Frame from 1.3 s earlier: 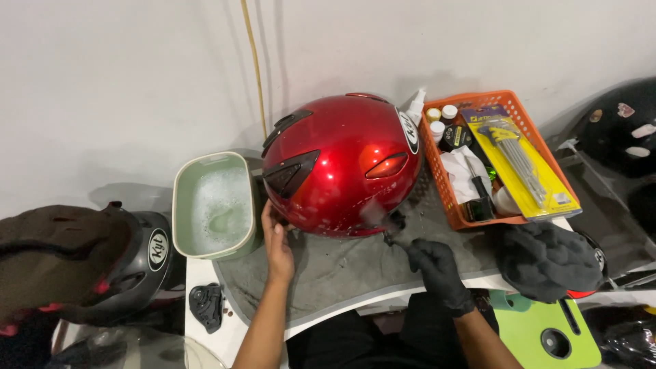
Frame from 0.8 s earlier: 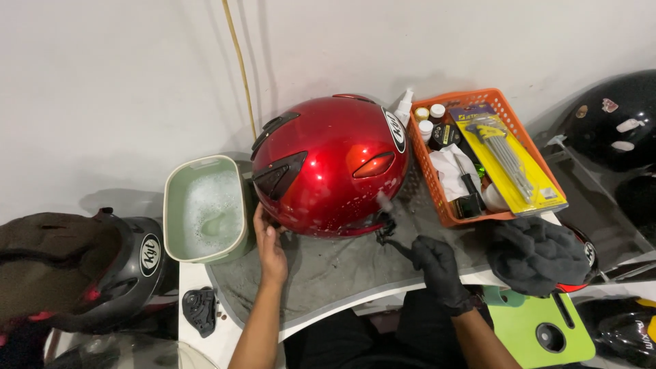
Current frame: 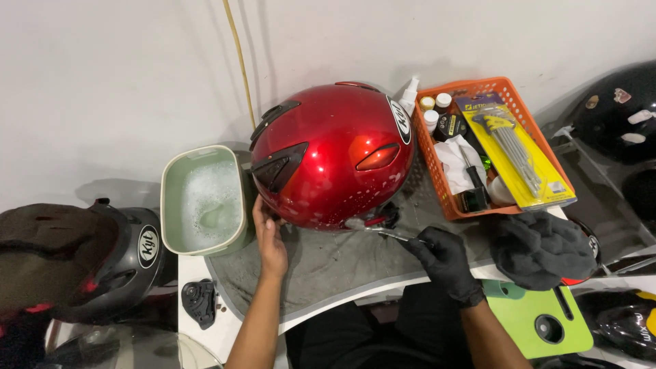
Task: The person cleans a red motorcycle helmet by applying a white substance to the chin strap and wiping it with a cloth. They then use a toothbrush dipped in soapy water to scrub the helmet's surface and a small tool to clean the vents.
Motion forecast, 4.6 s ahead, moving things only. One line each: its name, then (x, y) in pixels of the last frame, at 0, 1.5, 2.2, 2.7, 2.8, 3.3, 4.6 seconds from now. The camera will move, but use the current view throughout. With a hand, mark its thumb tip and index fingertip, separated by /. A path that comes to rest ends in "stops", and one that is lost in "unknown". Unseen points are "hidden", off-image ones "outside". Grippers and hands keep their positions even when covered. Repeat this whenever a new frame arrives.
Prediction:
clear toothbrush: (390, 233) (403, 230) (403, 231) (399, 235) (406, 232) hidden (289, 267)
left hand: (268, 219)/(261, 192) (269, 219)/(261, 192) (269, 219)/(260, 192) (269, 218)/(260, 191) (269, 218)/(260, 191) (270, 234)/(262, 209) (288, 278)/(278, 285)
right hand: (406, 238)/(416, 252) (424, 230)/(432, 243) (428, 234)/(437, 242) (426, 235)/(435, 246) (424, 237)/(433, 249) (406, 286)/(399, 288) (482, 182)/(481, 177)

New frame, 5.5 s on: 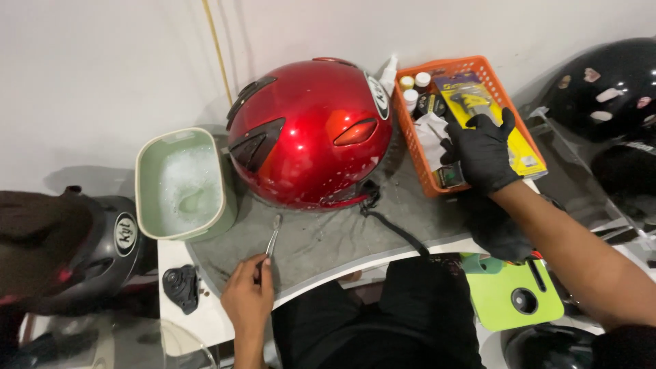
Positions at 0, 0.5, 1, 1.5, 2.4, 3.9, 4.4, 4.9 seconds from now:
black-handled screwdriver: (451, 146) (478, 117) (380, 226) (369, 219) (364, 198) (358, 196) stops
left hand: (265, 262)/(265, 257) (268, 263)/(264, 258) (287, 248)/(287, 250) (302, 102)/(291, 56) (306, 105)/(295, 59) stops
right hand: (450, 144)/(440, 122) (478, 137)/(483, 110) (392, 242)/(383, 223) (385, 232)/(374, 229) (363, 209)/(367, 202) (356, 203)/(356, 197) stops

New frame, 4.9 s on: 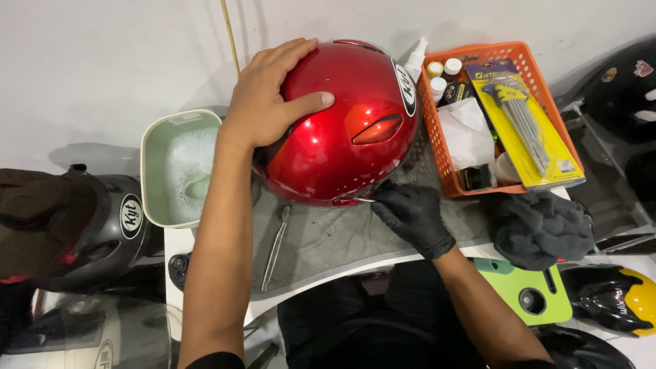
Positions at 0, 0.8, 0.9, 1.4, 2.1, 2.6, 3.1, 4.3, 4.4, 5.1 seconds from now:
red motorcycle helmet: (335, 123) (333, 122) (334, 122) (333, 124) (333, 123) (333, 125) (328, 124) (321, 133) stops
black-handled screwdriver: (382, 205) (382, 204) (382, 204) (397, 213) (332, 238) (326, 231) (409, 202) (434, 149) (443, 142) (448, 155)
left hand: (330, 97)/(315, 41) (329, 97)/(314, 41) (329, 96)/(314, 40) (327, 97)/(314, 42) (327, 96)/(314, 41) (326, 98)/(316, 42) (267, 94)/(263, 56) (256, 110)/(244, 65) (254, 114)/(241, 68) (246, 109)/(231, 66)
right hand: (373, 200)/(375, 196) (373, 204)/(373, 198) (373, 203)/(374, 197) (392, 214)/(385, 210) (336, 229)/(329, 224) (336, 223)/(328, 215) (391, 207)/(407, 186) (410, 165)/(413, 126) (411, 168)/(419, 124) (448, 191)/(428, 145)

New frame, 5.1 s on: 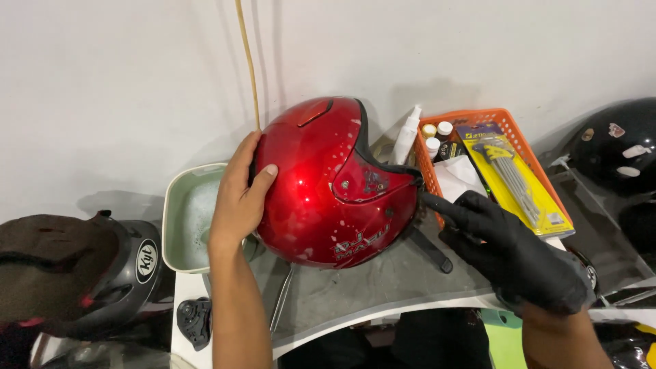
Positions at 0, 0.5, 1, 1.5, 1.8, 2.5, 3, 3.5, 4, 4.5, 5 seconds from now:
black-handled screwdriver: (443, 206) (410, 198) (418, 184) (399, 238) (386, 239) (387, 225) (386, 222) (388, 228) stops
right hand: (445, 238)/(424, 197) (427, 210)/(389, 182) (400, 203)/(411, 187) (373, 232)/(379, 229) (355, 230)/(358, 228) (349, 217)/(355, 222) (352, 208)/(358, 222) (357, 204)/(362, 220) (363, 201)/(366, 221) (360, 192)/(363, 216) (363, 200)/(367, 212)

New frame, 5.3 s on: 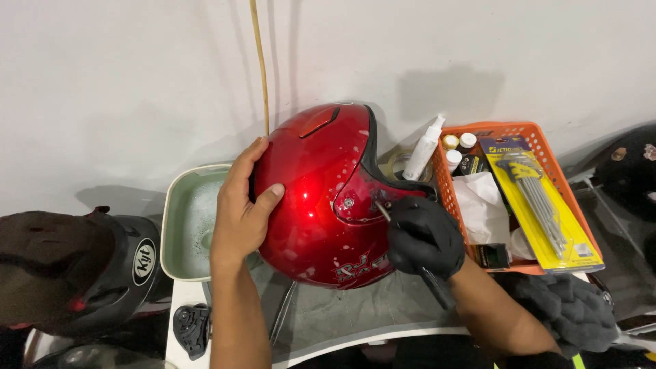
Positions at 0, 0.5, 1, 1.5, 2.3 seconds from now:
black-handled screwdriver: (413, 255) (412, 261) (412, 265) (409, 265) (406, 269)

